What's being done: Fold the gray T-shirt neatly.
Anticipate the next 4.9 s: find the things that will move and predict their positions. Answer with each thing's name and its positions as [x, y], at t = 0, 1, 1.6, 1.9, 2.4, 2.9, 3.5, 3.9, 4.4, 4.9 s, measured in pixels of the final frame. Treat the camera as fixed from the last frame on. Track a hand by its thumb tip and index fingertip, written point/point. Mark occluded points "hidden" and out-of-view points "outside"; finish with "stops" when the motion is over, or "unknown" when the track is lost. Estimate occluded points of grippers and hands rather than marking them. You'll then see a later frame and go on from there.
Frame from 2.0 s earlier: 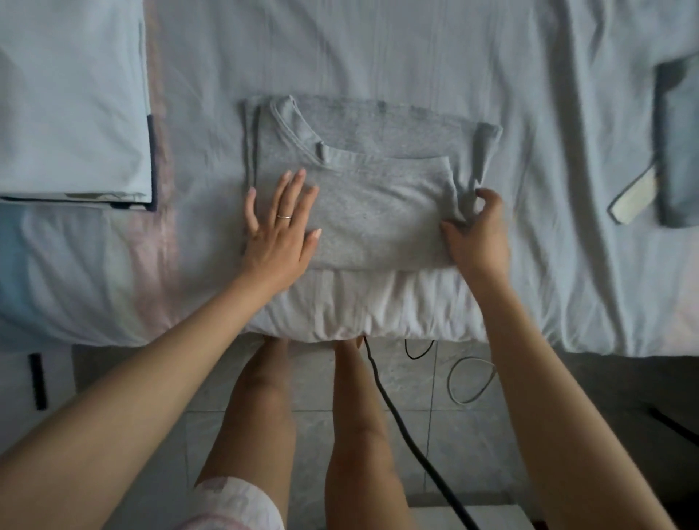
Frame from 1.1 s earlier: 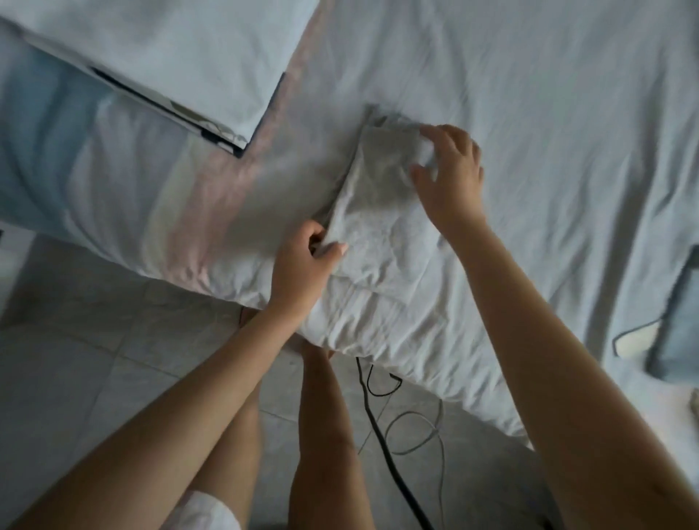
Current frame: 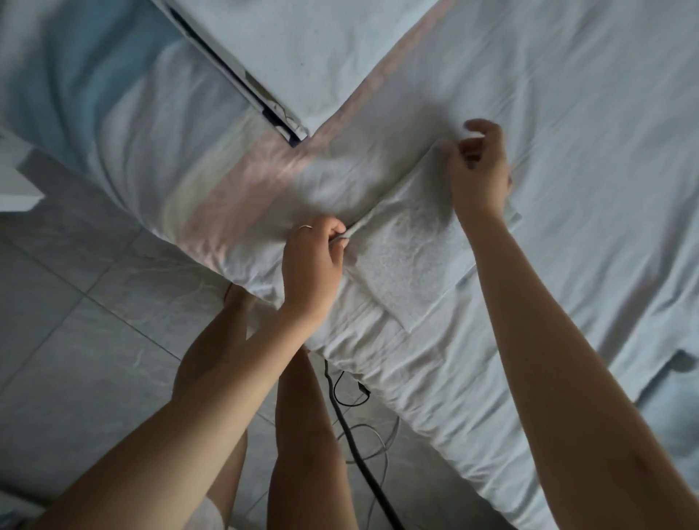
gray T-shirt: [421, 235] [431, 233] [440, 228] [432, 238] [458, 230] outside outside outside outside outside
left hand: [340, 236]/[339, 230] [404, 244]/[420, 199] [392, 245]/[416, 207] [366, 246]/[372, 193] [427, 183]/[434, 179] outside outside outside [325, 67]/outside [329, 98]/outside
right hand: [451, 146]/[461, 124] [454, 228]/[477, 190] [402, 270]/[423, 243] [421, 318]/[450, 298] [487, 268]/[489, 243] [337, 15]/[347, 46] [325, 71]/[325, 56] [333, 90]/[335, 73] outside outside

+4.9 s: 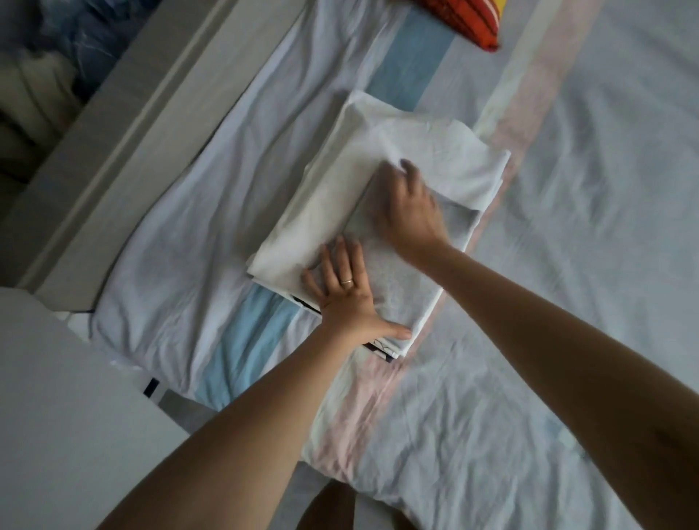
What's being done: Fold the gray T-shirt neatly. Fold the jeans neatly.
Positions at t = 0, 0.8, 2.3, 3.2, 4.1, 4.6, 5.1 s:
gray T-shirt: [391, 251] [375, 257] hidden hidden [442, 364] stops
left hand: [414, 332]/[347, 239] [307, 269]/[301, 269] outside outside/[626, 504] outside unknown
right hand: [378, 206]/[385, 169] [378, 159]/[388, 164] outside outside outside unknown

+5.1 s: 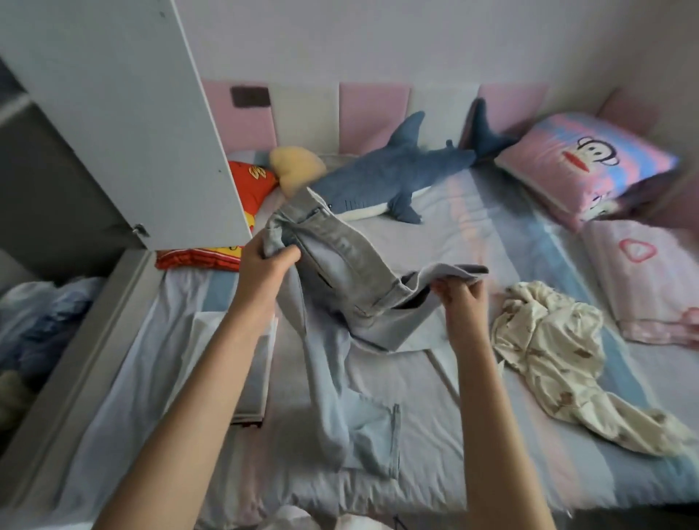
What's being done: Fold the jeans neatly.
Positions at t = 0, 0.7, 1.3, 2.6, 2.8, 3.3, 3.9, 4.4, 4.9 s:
light blue jeans: [344, 317] [363, 399] [437, 44] [375, 355] [379, 343] [384, 366] [358, 320] [351, 341] [348, 314]
left hand: [298, 248]/[293, 241] [289, 337]/[307, 337] outside [321, 329]/[341, 340] [353, 298]/[371, 302] [389, 304]/[384, 298] [351, 248]/[346, 243] [319, 313]/[317, 298] [307, 248]/[303, 247]
right hand: [440, 279]/[449, 270] [449, 339]/[449, 338] outside [441, 334]/[421, 335] [416, 301]/[401, 302] [394, 287]/[399, 263] [429, 262]/[423, 247] [392, 306]/[396, 308] [426, 246]/[421, 240]

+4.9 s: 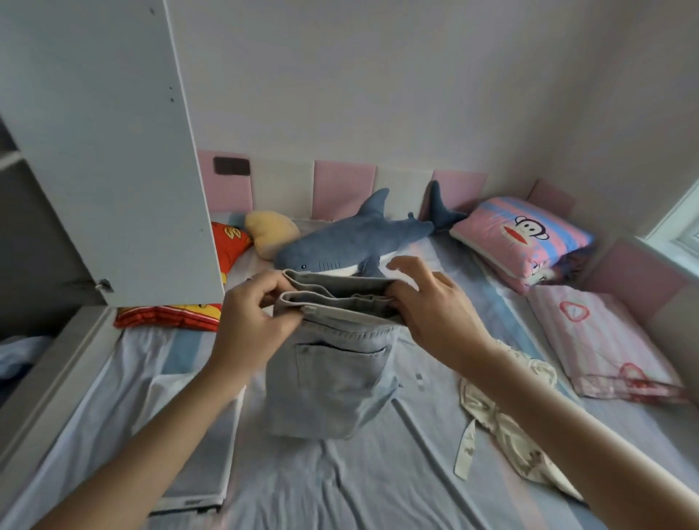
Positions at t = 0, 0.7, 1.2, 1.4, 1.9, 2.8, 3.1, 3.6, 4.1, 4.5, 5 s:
light blue jeans: [333, 366] [347, 145] [362, 90] [374, 84] [380, 119] [330, 353] [320, 412] [322, 424] [326, 415] [329, 403] [331, 393]
left hand: [306, 300]/[304, 299] outside outside outside outside [282, 408]/[300, 400] outside [289, 450]/[276, 434] [295, 400]/[294, 397] [318, 331]/[314, 331] [323, 321]/[320, 323]
right hand: [405, 301]/[401, 295] [432, 26]/outside outside outside outside [365, 407]/[359, 405] outside [353, 426]/[362, 423] [357, 404]/[363, 401] [356, 324]/[362, 331] [359, 319]/[364, 321]

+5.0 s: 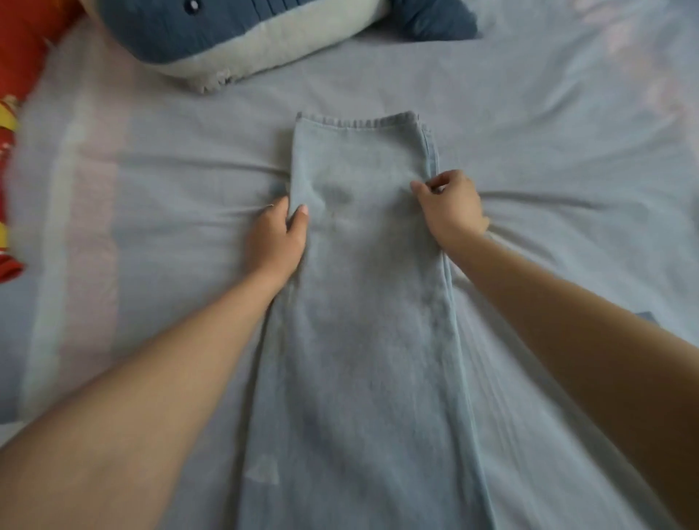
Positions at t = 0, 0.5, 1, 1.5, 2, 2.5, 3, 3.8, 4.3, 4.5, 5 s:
light blue jeans: [366, 415] [365, 409] [371, 394] [369, 380] [371, 448] outside outside [363, 488] outside outside outside
left hand: [305, 208]/[302, 210] [310, 199]/[310, 199] [304, 194]/[293, 202] [297, 185]/[291, 193] [361, 496]/[341, 425] outside outside outside outside outside outside
right hand: [418, 178]/[432, 182] [420, 164]/[433, 170] [364, 177]/[368, 139] [296, 158]/[291, 132] [483, 400]/[502, 347] outside outside outside outside outside outside

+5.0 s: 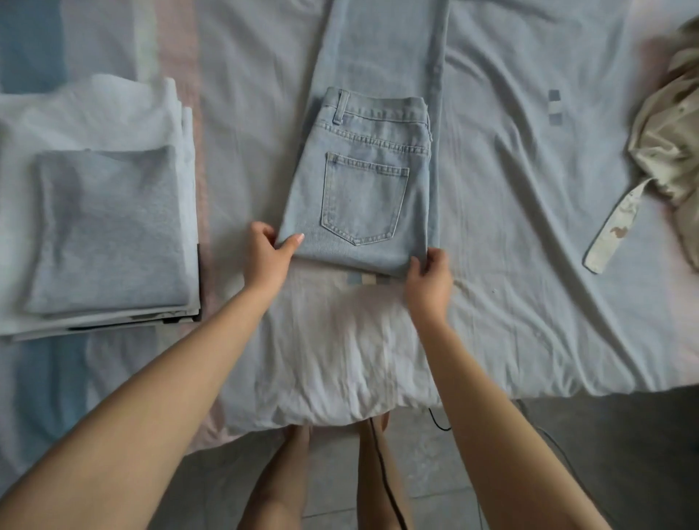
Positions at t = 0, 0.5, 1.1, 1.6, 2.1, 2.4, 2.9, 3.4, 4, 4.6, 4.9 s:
light blue jeans: [366, 169] [367, 172] [378, 342] [372, 257] [379, 246] [378, 249] [378, 248] [375, 251] stops
left hand: [299, 234]/[278, 233] [293, 229]/[305, 213] [246, 369]/[260, 373] [321, 211]/[313, 215] [323, 215]/[310, 229] [312, 258]/[309, 261] [335, 296]/[312, 274] [333, 320]/[298, 282] [333, 295]/[301, 270] [316, 270]/[307, 261] [332, 277]/[310, 271]
right hand: [414, 264]/[419, 257] [404, 253]/[388, 212] [501, 395]/[476, 408] [436, 195]/[432, 200] [448, 186]/[445, 200] [440, 227]/[436, 235] [437, 248]/[436, 247] [437, 249]/[438, 258] [428, 257]/[438, 254] [447, 203]/[440, 214] [397, 292]/[403, 289]

